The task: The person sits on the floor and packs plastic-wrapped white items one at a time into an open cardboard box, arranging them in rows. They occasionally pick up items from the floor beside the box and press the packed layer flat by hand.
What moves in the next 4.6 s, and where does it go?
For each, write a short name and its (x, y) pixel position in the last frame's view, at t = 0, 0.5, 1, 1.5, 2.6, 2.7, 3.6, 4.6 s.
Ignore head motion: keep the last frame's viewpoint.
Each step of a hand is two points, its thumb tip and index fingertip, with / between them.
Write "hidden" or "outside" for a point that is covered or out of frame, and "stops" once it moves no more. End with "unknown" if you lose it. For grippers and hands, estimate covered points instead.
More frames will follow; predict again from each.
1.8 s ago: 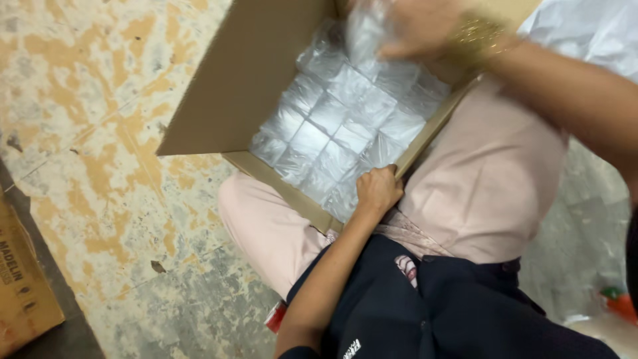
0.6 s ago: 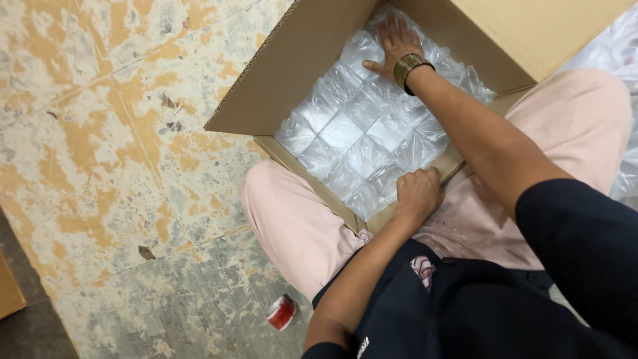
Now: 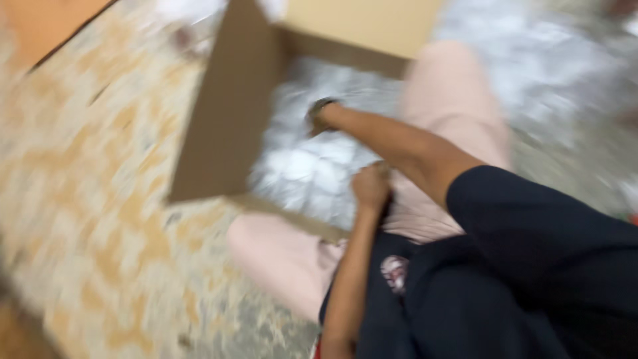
plastic-wrapped white box: hidden hidden hidden (509, 21) (355, 142) (355, 140) (354, 154) (349, 145)
left hand: (384, 167)/(383, 168) (372, 177)/(365, 174) (376, 179)/(368, 173) (381, 156)/(355, 134) (358, 148)/(337, 127) (355, 146)/(338, 127) (342, 146)/(341, 131) (334, 140)/(331, 124)
right hand: (304, 146)/(325, 133) (448, 40)/(456, 15) (437, 69)/(459, 24) (486, 41)/outside (368, 168)/(360, 120) (369, 166)/(360, 120) (364, 179)/(351, 130) (358, 165)/(353, 119)

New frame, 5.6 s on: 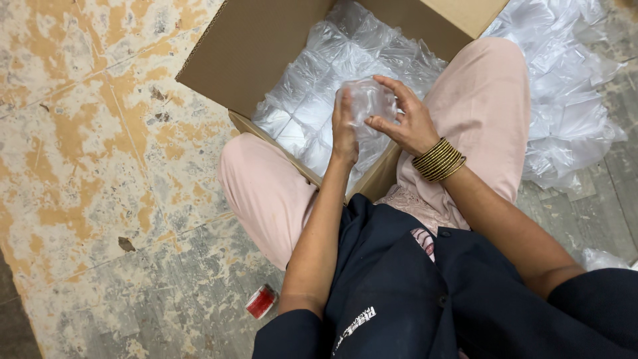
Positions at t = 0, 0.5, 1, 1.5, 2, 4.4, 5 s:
plastic-wrapped white box: (368, 104) (366, 104) (366, 112) (338, 152) (329, 167) hidden hidden
plastic-wrapped white box: hidden hidden hidden hidden hidden (468, 60) (319, 139)
left hand: (346, 93)/(358, 83) (347, 94)/(357, 83) (350, 97)/(361, 89) (288, 106)/(283, 91) (303, 110)/(299, 100) (215, 174)/(195, 171) (219, 174)/(202, 168)
right hand: (369, 123)/(377, 80) (367, 122)/(373, 81) (368, 126)/(373, 93) (340, 174)/(334, 141) (320, 163)/(311, 140) (439, 75)/(466, 27) (330, 165)/(312, 126)

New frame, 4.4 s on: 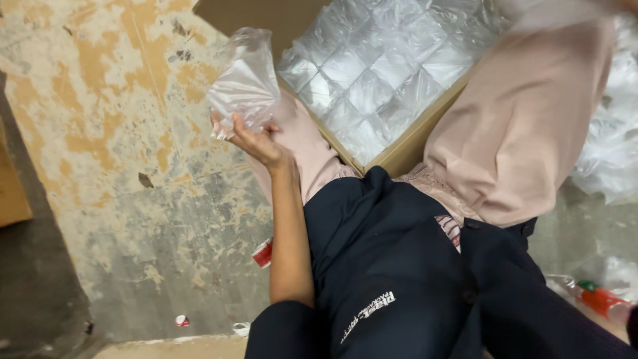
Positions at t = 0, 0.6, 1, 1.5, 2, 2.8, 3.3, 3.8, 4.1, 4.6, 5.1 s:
plastic-wrapped white box: (244, 88) (248, 94) (253, 90) (262, 82) (325, 28) hidden hidden hidden hidden hidden hidden
plastic-wrapped white box: (548, 12) (348, 93) (335, 37) (351, 107) hidden hidden hidden hidden hidden hidden hidden
plastic-wrapped white box: hidden hidden hidden hidden hidden hidden (625, 161) (621, 159) (569, 100) (496, 92) (479, 94)
left hand: (234, 119)/(214, 112) (238, 119)/(221, 110) (242, 115)/(228, 106) (257, 104)/(240, 93) (324, 96)/(284, 80) (291, 107)/(267, 99) (269, 111)/(242, 97) (438, 114)/(457, 92) (556, 158)/(545, 89) (494, 96)/(491, 60) (468, 75)/(480, 57)
right hand: (506, 28)/outside (356, 124)/(343, 77) (335, 71)/(341, 9) (347, 111)/(348, 72) (313, 28)/outside (334, 145)/(323, 116) (618, 145)/outside (602, 155)/outside (519, 174)/outside (487, 152)/(551, 71) (469, 137)/(511, 65)

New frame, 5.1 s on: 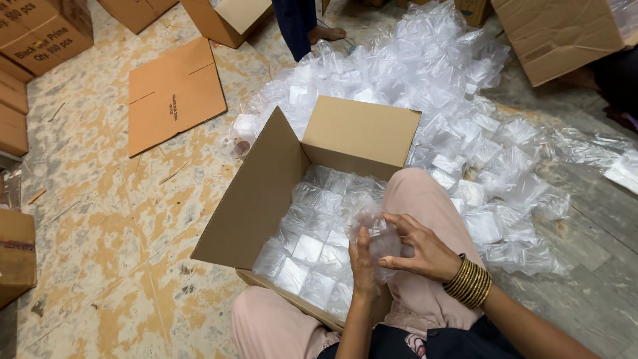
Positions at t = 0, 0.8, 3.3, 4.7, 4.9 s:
plastic-wrapped white box: (377, 237) (335, 238) hidden hidden hidden
plastic-wrapped white box: hidden hidden (265, 263) (308, 249) (302, 250)
plastic-wrapped white box: hidden hidden (326, 199) (341, 249) (339, 244)
left hand: (362, 231)/(370, 217) (301, 243)/(287, 245) (262, 266)/(242, 272) (320, 255)/(297, 235) (314, 265)/(293, 242)
right hand: (383, 265)/(382, 217) (334, 250)/(325, 228) (338, 215)/(326, 181) (326, 277)/(330, 236) (318, 278)/(311, 253)

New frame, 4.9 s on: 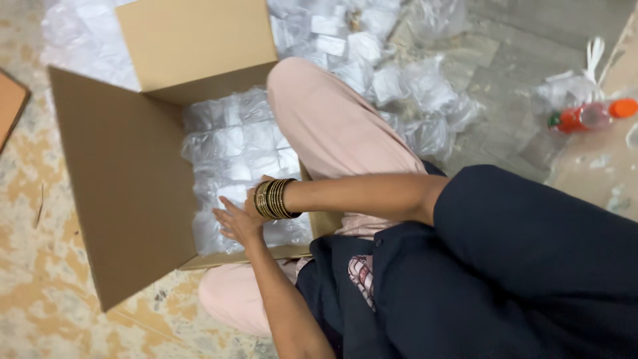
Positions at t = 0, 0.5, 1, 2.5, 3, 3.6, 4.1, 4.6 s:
plastic-wrapped white box: (394, 85) (390, 97) (321, 105) (163, 272) (265, 146) (274, 158) hidden hidden
left hand: (255, 203)/(219, 196) (230, 200)/(208, 194) (330, 131)/(285, 95) (184, 264)/(168, 283) (210, 212)/(196, 215) (217, 211)/(210, 209) (215, 241)/(208, 236) (239, 201)/(227, 190)
right hand: (263, 216)/(242, 197) (387, 113)/(375, 79) (339, 148)/(332, 91) (196, 213)/(176, 182) (267, 153)/(254, 125) (282, 190)/(274, 176) (335, 50)/(323, 35) (361, 92)/(393, 37)

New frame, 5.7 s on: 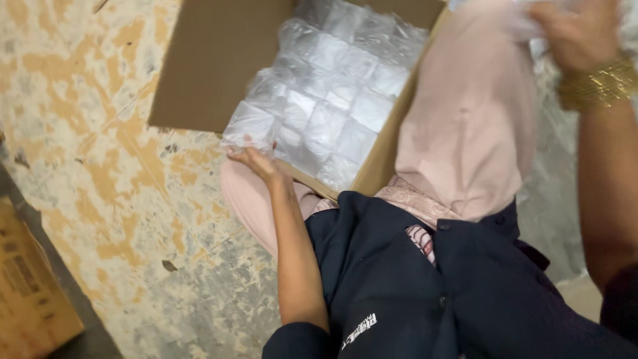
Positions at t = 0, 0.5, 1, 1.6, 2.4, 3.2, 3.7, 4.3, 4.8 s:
plastic-wrapped white box: (251, 126) (271, 112) (339, 74) hidden hidden hidden hidden hidden hidden
plastic-wrapped white box: (518, 18) (330, 60) (317, 56) hidden hidden hidden hidden hidden hidden
plastic-wrapped white box: hidden hidden hidden (524, 52) (509, 66) (243, 129) (242, 125) (285, 95) (310, 37)
plastic-wrapped white box: hidden hidden hidden hidden hidden (524, 68) (430, 43) (302, 9) (302, 9)
left hand: (241, 139)/(223, 144) (270, 115)/(243, 108) (272, 104)/(263, 103) (279, 122)/(275, 114) (433, 113)/(413, 53) (229, 145)/(216, 145) (237, 127)/(214, 125) (274, 102)/(254, 94) (286, 139)/(249, 128)
right hand: (512, 30)/(534, 16) (319, 96)/(313, 61) (319, 73)/(320, 51) (467, 66)/(475, 44) (506, 93)/(538, 52) (503, 56)/(552, 29) unknown

